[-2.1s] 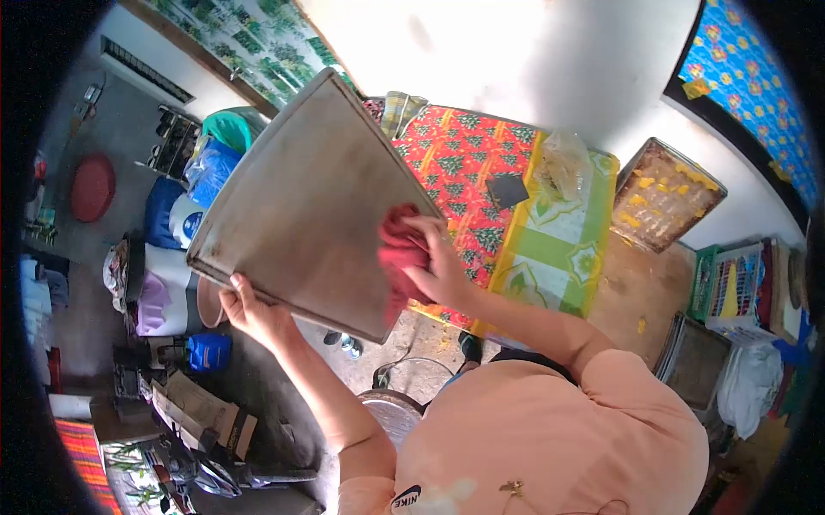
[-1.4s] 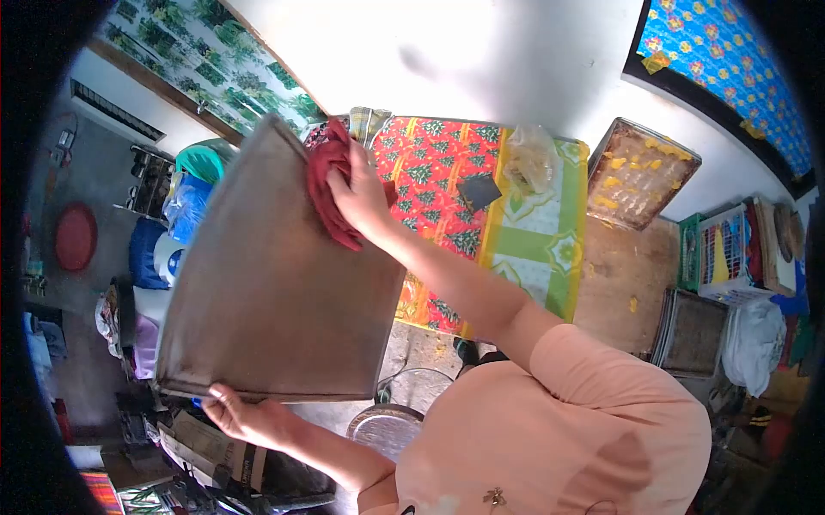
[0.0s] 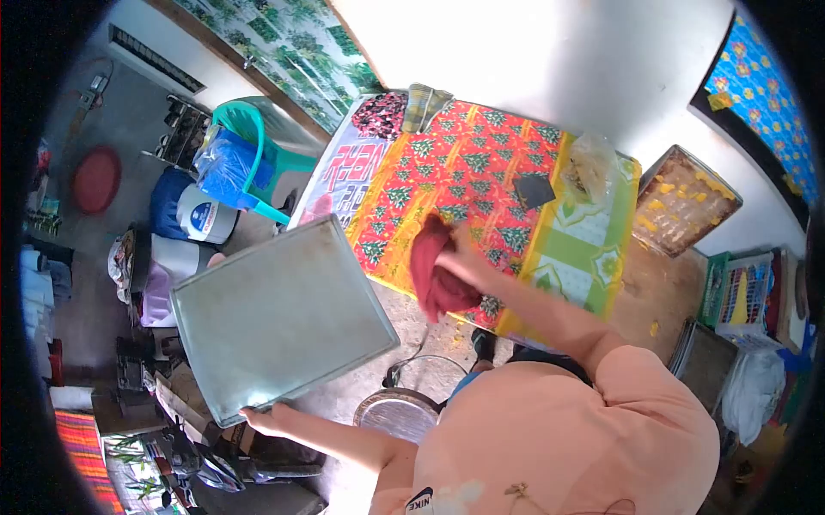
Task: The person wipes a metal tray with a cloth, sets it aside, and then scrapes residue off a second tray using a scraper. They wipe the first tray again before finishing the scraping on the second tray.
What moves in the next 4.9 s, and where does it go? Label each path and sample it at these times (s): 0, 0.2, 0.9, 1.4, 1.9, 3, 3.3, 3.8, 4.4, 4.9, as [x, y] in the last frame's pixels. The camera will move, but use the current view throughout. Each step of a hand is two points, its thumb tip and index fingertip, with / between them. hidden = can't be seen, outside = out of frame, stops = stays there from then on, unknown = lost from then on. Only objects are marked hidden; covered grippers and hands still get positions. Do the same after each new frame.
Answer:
clean silver baking tray: [280, 318] [289, 340] [350, 285] [306, 320] [289, 284] [389, 214] stops
dark red cloth: [438, 269] [482, 175] [424, 157] [358, 238] [415, 289] [435, 306] [519, 249] [410, 340] [466, 278] [440, 314]
left hand: [236, 410]/[241, 399] [241, 419]/[246, 409] [281, 342]/[285, 337] [245, 394]/[247, 388] [215, 351]/[221, 340] [356, 273]/[360, 264] [387, 284]/[397, 283] [394, 331]/[408, 314] [439, 343]/[434, 345] [431, 357]/[436, 343]
right hand: [431, 256]/[444, 227] [484, 151]/[504, 142] [413, 170]/[419, 149] [365, 261]/[348, 246] [422, 320]/[399, 314] [446, 314]/[430, 298] [521, 259]/[526, 233] [405, 351]/[396, 324] [460, 289]/[454, 266] [428, 314]/[431, 290]

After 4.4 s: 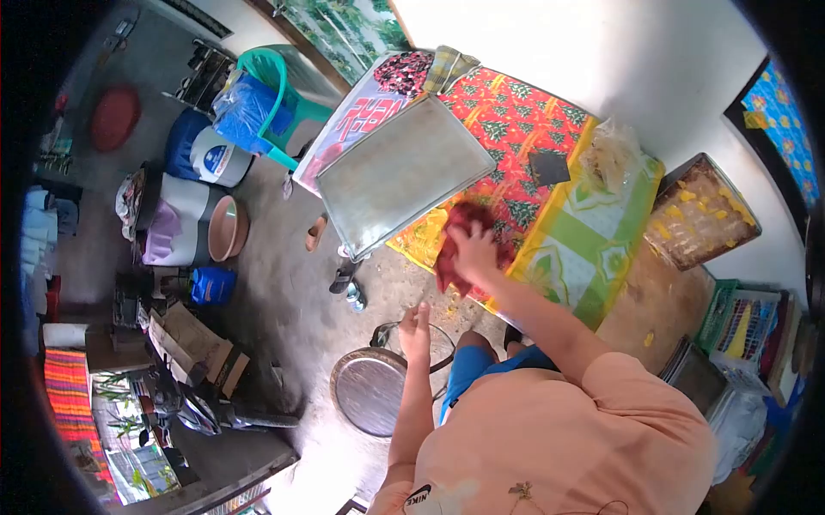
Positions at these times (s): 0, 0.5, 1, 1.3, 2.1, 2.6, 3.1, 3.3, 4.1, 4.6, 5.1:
dark red cloth: [464, 245] [432, 277] [387, 317] [412, 306] [551, 282] [536, 258] [594, 189] [620, 172] [580, 371] [639, 252] [589, 237]
clear plastic bag of scraps: [611, 156] [611, 156] [611, 156] [611, 156] [611, 156] [615, 149] [610, 122] [616, 121] [609, 137] stops
left hand: [425, 308]/[420, 309] [413, 320]/[422, 306] [370, 314]/[375, 299] [390, 285]/[397, 282] [580, 296]/[569, 273] [618, 163]/[599, 148] [615, 97]/[614, 96] [617, 95]/[616, 95] [575, 274]/[558, 261] [646, 270]/[615, 244] [627, 278]/[623, 248]
right hand: [456, 255]/[453, 231] [418, 275]/[425, 251] [461, 302]/[459, 303] [513, 295]/[515, 296] [582, 291]/[593, 264] [563, 262]/[558, 235] [613, 176]/[607, 163] [641, 171]/[639, 156] [602, 368]/[587, 368] [667, 250]/[670, 221] [669, 221]/[668, 207]

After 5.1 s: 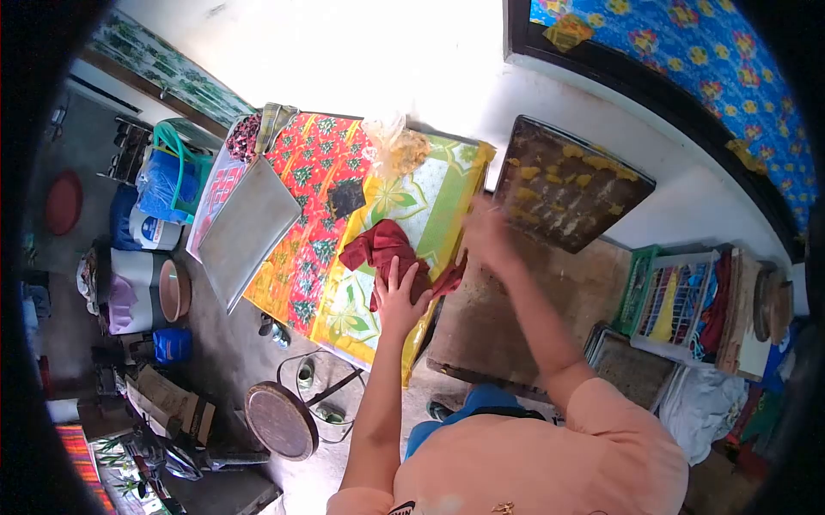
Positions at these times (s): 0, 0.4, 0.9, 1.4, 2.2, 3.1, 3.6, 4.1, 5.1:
dark red cloth: [393, 257] [395, 247] [393, 215] stops
browned baking tray with yellow residue: [569, 183] [561, 185] [571, 180] [585, 227] [303, 239] [334, 312] [339, 310] stops
dark flat scraper: [346, 197] [346, 197] [346, 197] [346, 197] [346, 197] [346, 197] [342, 198] [348, 186] [351, 237]
left hand: [432, 295]/[416, 264] [400, 246]/[390, 231] [441, 317]/[423, 290] [392, 371]/[379, 355] [258, 379]/[268, 355] [255, 364]/[263, 360] [261, 361]/[264, 357] [265, 367]/[269, 362] [272, 369]/[268, 360]
right hand: [467, 219]/[469, 202] [566, 155]/[574, 139] [546, 236]/[549, 232] [632, 225]/[640, 213] [157, 208]/[204, 167] [340, 239]/[351, 235] [339, 197]/[357, 180] [347, 171]/[358, 153] [341, 233]/[350, 213]

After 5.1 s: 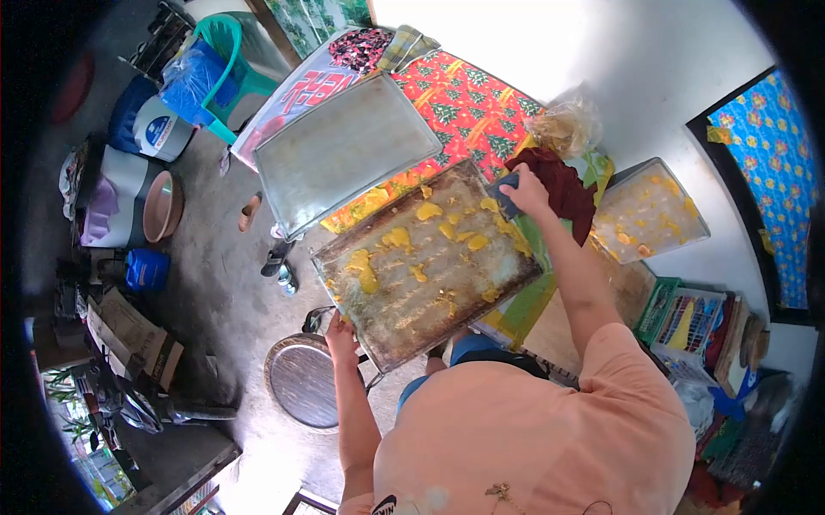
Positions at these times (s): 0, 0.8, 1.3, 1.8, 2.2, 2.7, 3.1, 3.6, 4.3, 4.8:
dark flat scraper: [505, 194] [470, 220] [527, 209] [524, 207] [499, 218] [528, 224] [484, 222] [456, 218] [446, 174] [421, 197]
left hand: [349, 321]/[340, 308] [347, 318]/[339, 304] [349, 317]/[338, 303] [352, 319]/[342, 306] [360, 315]/[352, 305] [360, 315]/[339, 304] [360, 317]/[340, 303] [359, 316]/[340, 301] stops
right hand: [502, 187]/[516, 172] [472, 214]/[484, 203] [526, 206]/[539, 194] [525, 204]/[535, 191] [498, 221]/[509, 207] [530, 213]/[546, 204] [485, 212]/[502, 202] [457, 209]/[472, 196] [445, 165]/[454, 153] [424, 192]/[429, 180]

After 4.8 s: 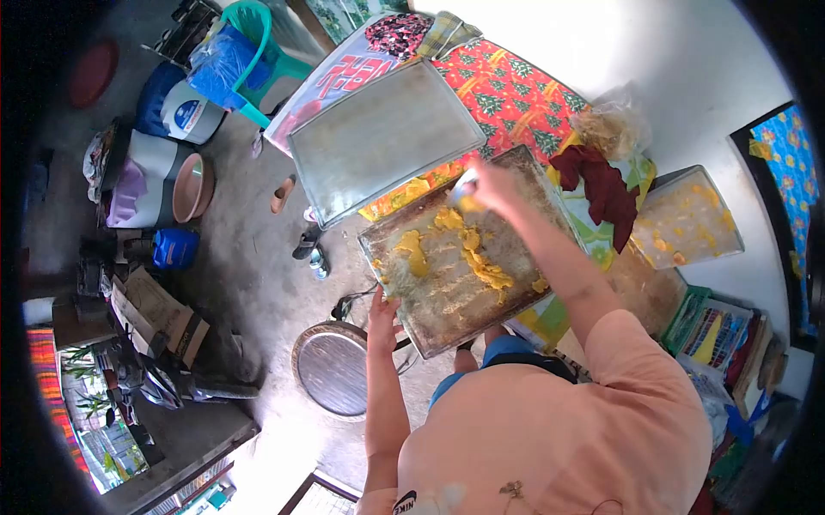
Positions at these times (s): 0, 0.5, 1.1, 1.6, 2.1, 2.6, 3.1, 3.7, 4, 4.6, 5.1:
dark flat scraper: [464, 189] [448, 200] [447, 188] [417, 209] [402, 202] [388, 217] [415, 204] [470, 232] [483, 252] stops
left hand: [398, 302]/[380, 288] [396, 297]/[380, 281] [399, 308]/[389, 288] [396, 307]/[387, 290] [398, 308]/[391, 289] [399, 307]/[393, 287] [400, 305]/[395, 288] [368, 270]/[356, 259] [339, 213]/[311, 198] [351, 208]/[309, 186] [355, 207]/[309, 185]
right hand: [468, 185]/[474, 173] [452, 201]/[454, 187] [448, 182]/[450, 169] [418, 212]/[412, 195] [404, 210]/[399, 192] [389, 220]/[380, 204] [413, 208]/[409, 192] [463, 238]/[470, 219] [476, 255]/[485, 239] stops

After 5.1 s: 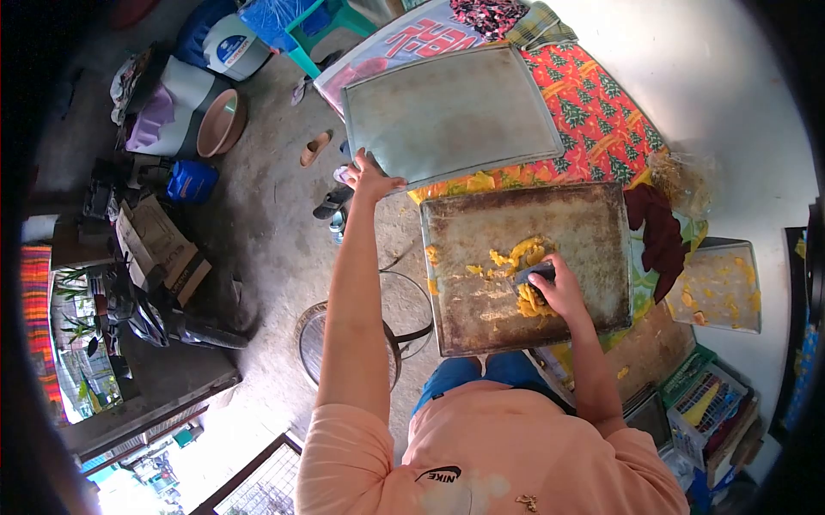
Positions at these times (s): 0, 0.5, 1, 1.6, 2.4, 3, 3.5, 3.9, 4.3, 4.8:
dark red cloth: [657, 234] [657, 234] [657, 234] [652, 220] [558, 62] [462, 92] [401, 134] [499, 142] [439, 153] [576, 137]
left hand: [405, 186]/[356, 149] [409, 177]/[356, 152] [377, 172]/[372, 173] [511, 238]/[504, 221] [361, 207]/[339, 203] [368, 201]/[361, 181] stops
right hand: [532, 276]/[546, 261] [531, 276]/[544, 262] [538, 274]/[550, 260] [653, 226]/[665, 215] outside [424, 83]/[435, 56] [374, 164]/[362, 156] [500, 161]/[488, 160] [409, 176]/[402, 176] [576, 150]/[565, 146]

